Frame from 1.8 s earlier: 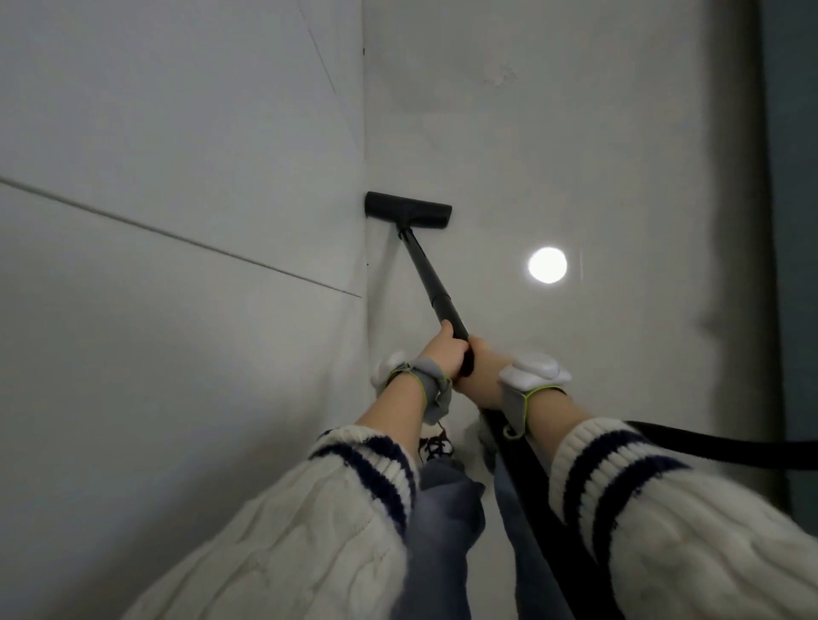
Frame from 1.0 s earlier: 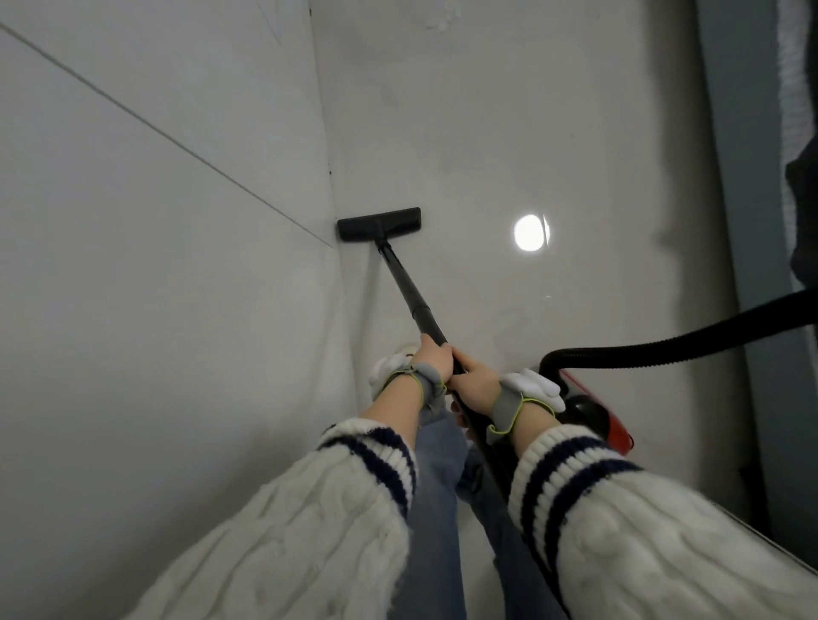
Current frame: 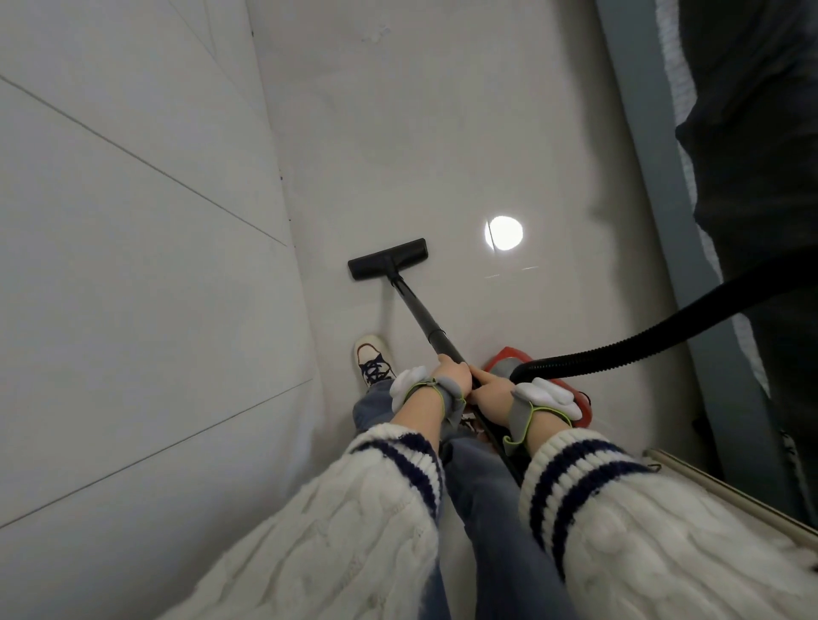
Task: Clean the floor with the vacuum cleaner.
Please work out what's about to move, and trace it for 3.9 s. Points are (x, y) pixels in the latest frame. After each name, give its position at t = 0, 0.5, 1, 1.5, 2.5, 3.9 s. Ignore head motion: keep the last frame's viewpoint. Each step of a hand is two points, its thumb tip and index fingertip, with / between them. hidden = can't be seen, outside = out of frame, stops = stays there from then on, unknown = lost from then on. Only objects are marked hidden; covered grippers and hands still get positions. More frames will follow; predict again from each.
vacuum cleaner with black wand: (437, 339) (444, 324) (431, 245) (392, 174) outside outside
left hand: (455, 362)/(438, 363) (465, 353)/(451, 350) (444, 276)/(434, 273) (400, 207)/(394, 210) (388, 25)/(381, 32) outside
right hand: (475, 393)/(458, 365) (479, 384)/(464, 356) (448, 293)/(441, 274) (394, 218)/(397, 201) (385, 19)/(385, 11) outside

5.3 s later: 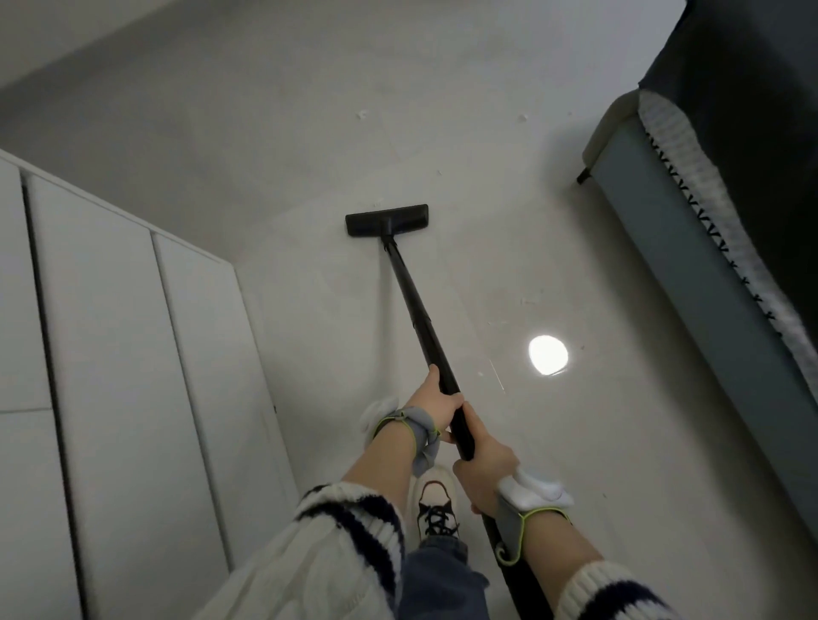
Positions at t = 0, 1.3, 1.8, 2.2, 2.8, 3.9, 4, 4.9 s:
vacuum cleaner with black wand: (422, 323) (389, 265) (429, 325) (486, 429) (472, 585) outside outside (305, 539)
left hand: (459, 396)/(435, 364) (416, 328)/(400, 307) (467, 404)/(444, 376) (539, 505)/(504, 467) outside/(481, 608) outside outside (352, 597)/(334, 557)
right hand: (466, 460)/(458, 389) (417, 381)/(421, 323) (479, 467)/(476, 396) (577, 606)/(553, 509) outside outside outside outside/(345, 619)

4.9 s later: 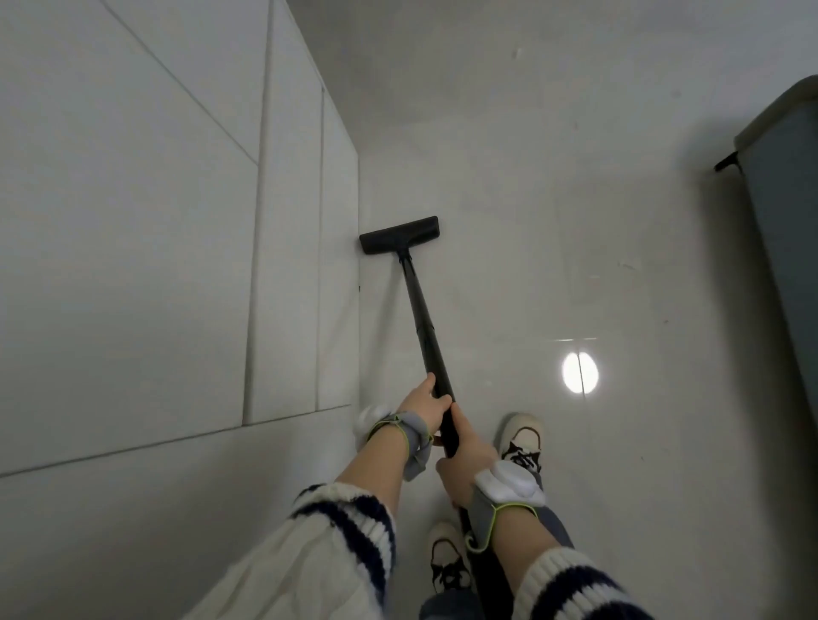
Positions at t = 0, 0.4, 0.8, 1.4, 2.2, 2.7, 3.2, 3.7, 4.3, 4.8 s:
vacuum cleaner with black wand: (426, 334) (452, 227) (492, 151) (628, 131) (809, 87) outside (777, 65) (791, 96) (784, 180) (697, 266)
left hand: (445, 397)/(428, 373) (472, 289)/(454, 274) (501, 219)/(485, 205) (629, 202)/(608, 189) (799, 168)/(764, 156) (812, 152)/(784, 142) (761, 141)/(735, 132) (791, 169)/(758, 160) (785, 264)/(741, 247) (694, 350)/(665, 325)
right hand: (446, 459)/(451, 394) (481, 323)/(480, 275) (503, 236)/(511, 197) (642, 218)/(651, 181) outside outside (780, 151)/(793, 118) outside/(817, 153) outside (723, 398)/(728, 339)

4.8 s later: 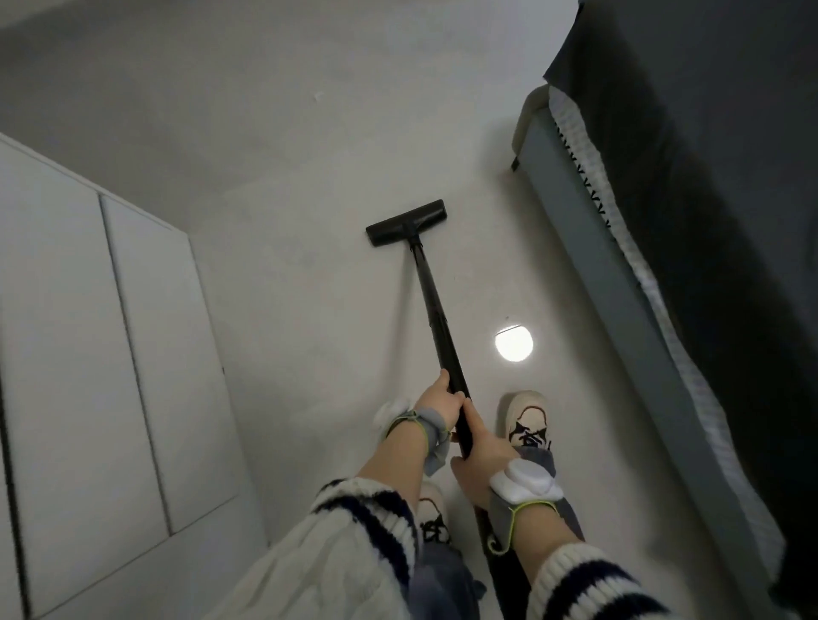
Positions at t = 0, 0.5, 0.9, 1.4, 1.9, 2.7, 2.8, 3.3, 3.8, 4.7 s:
vacuum cleaner with black wand: (437, 320) (452, 389) (511, 433) (555, 493) (601, 521) (569, 532) (570, 533) (538, 543) (588, 492) (567, 598)
left hand: (458, 393)/(443, 368) (467, 472)/(451, 438) (531, 514)/(505, 474) (583, 575)/(553, 532) (624, 610)/(594, 562) outside/(562, 569) outside/(560, 574) outside/(542, 595) (610, 601)/(574, 549) outside
right hand: (457, 452)/(464, 388) (459, 551)/(470, 481) (540, 608)/(543, 528) outside/(597, 583) outside outside outside outside outside outside

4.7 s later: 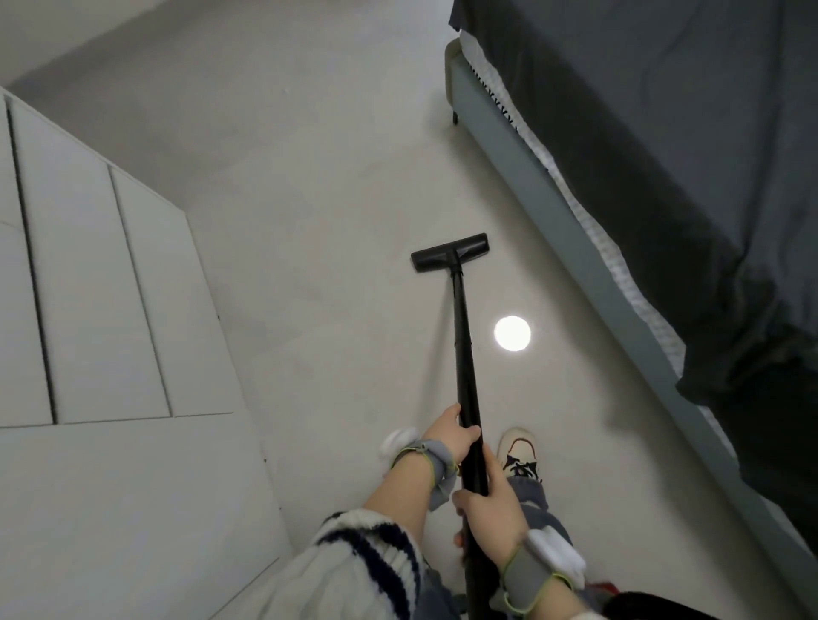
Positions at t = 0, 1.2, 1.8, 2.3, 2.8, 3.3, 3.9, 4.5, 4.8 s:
vacuum cleaner with black wand: (464, 345) (365, 199) (282, 97) (275, 54) (272, 56) (270, 39) (270, 30) (250, 18) (244, 24)
left hand: (476, 428)/(462, 406) (397, 258)/(384, 254) (309, 145)/(301, 150) (302, 102)/(294, 110) (295, 96)/(287, 105) (303, 87)/(289, 91) (304, 84)/(290, 87) (287, 70)/(270, 73) (280, 70)/(263, 75)
right hand: (461, 501)/(472, 436) (383, 288)/(384, 250) (290, 156)/(299, 137) (287, 107)/(290, 80) (274, 126)/(302, 118) (275, 92)/(286, 90) (281, 86)/(286, 86) (270, 87)/(271, 78) (257, 86)/(264, 86)

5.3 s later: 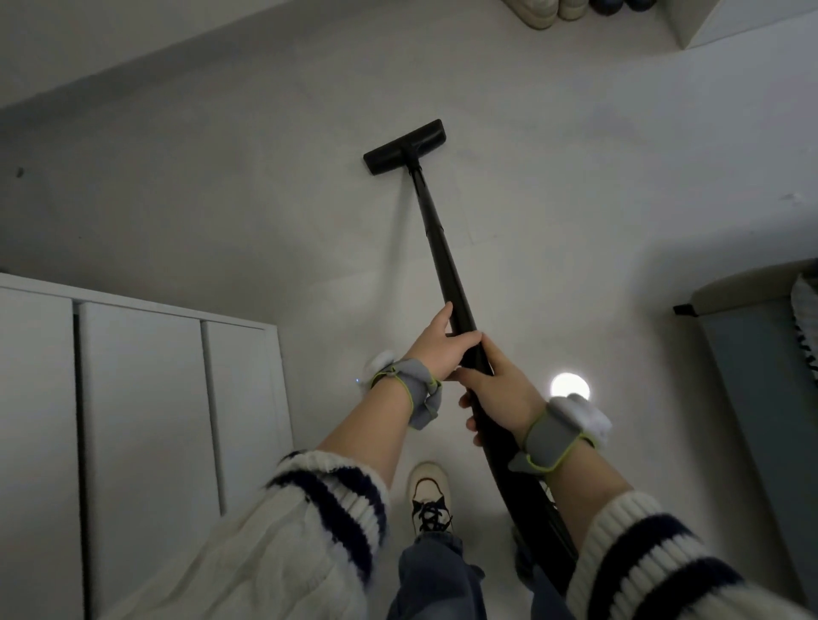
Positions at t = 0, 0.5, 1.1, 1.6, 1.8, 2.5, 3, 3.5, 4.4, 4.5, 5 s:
vacuum cleaner with black wand: (438, 245) (394, 197) (437, 96) (375, 24) (359, 10) (462, 67) (448, 100) (287, 175) (257, 137) (261, 133) (385, 106)
left hand: (477, 332)/(447, 301) (413, 283)/(410, 268) (476, 190)/(455, 189) (395, 100)/(382, 110) (378, 89)/(366, 101) (501, 149)/(466, 151) (486, 178)/(461, 183) (342, 235)/(328, 245) (309, 201)/(290, 199) (314, 198)/(295, 194) (430, 185)/(397, 178)
right hand: (456, 367)/(462, 328) (416, 299)/(438, 262) (456, 215)/(464, 186) (376, 115)/(388, 95) (355, 98)/(373, 77) (491, 183)/(494, 135) (483, 221)/(477, 191) (340, 272)/(335, 254) (290, 226)/(299, 206) (293, 224)/(304, 201) (415, 219)/(424, 184)

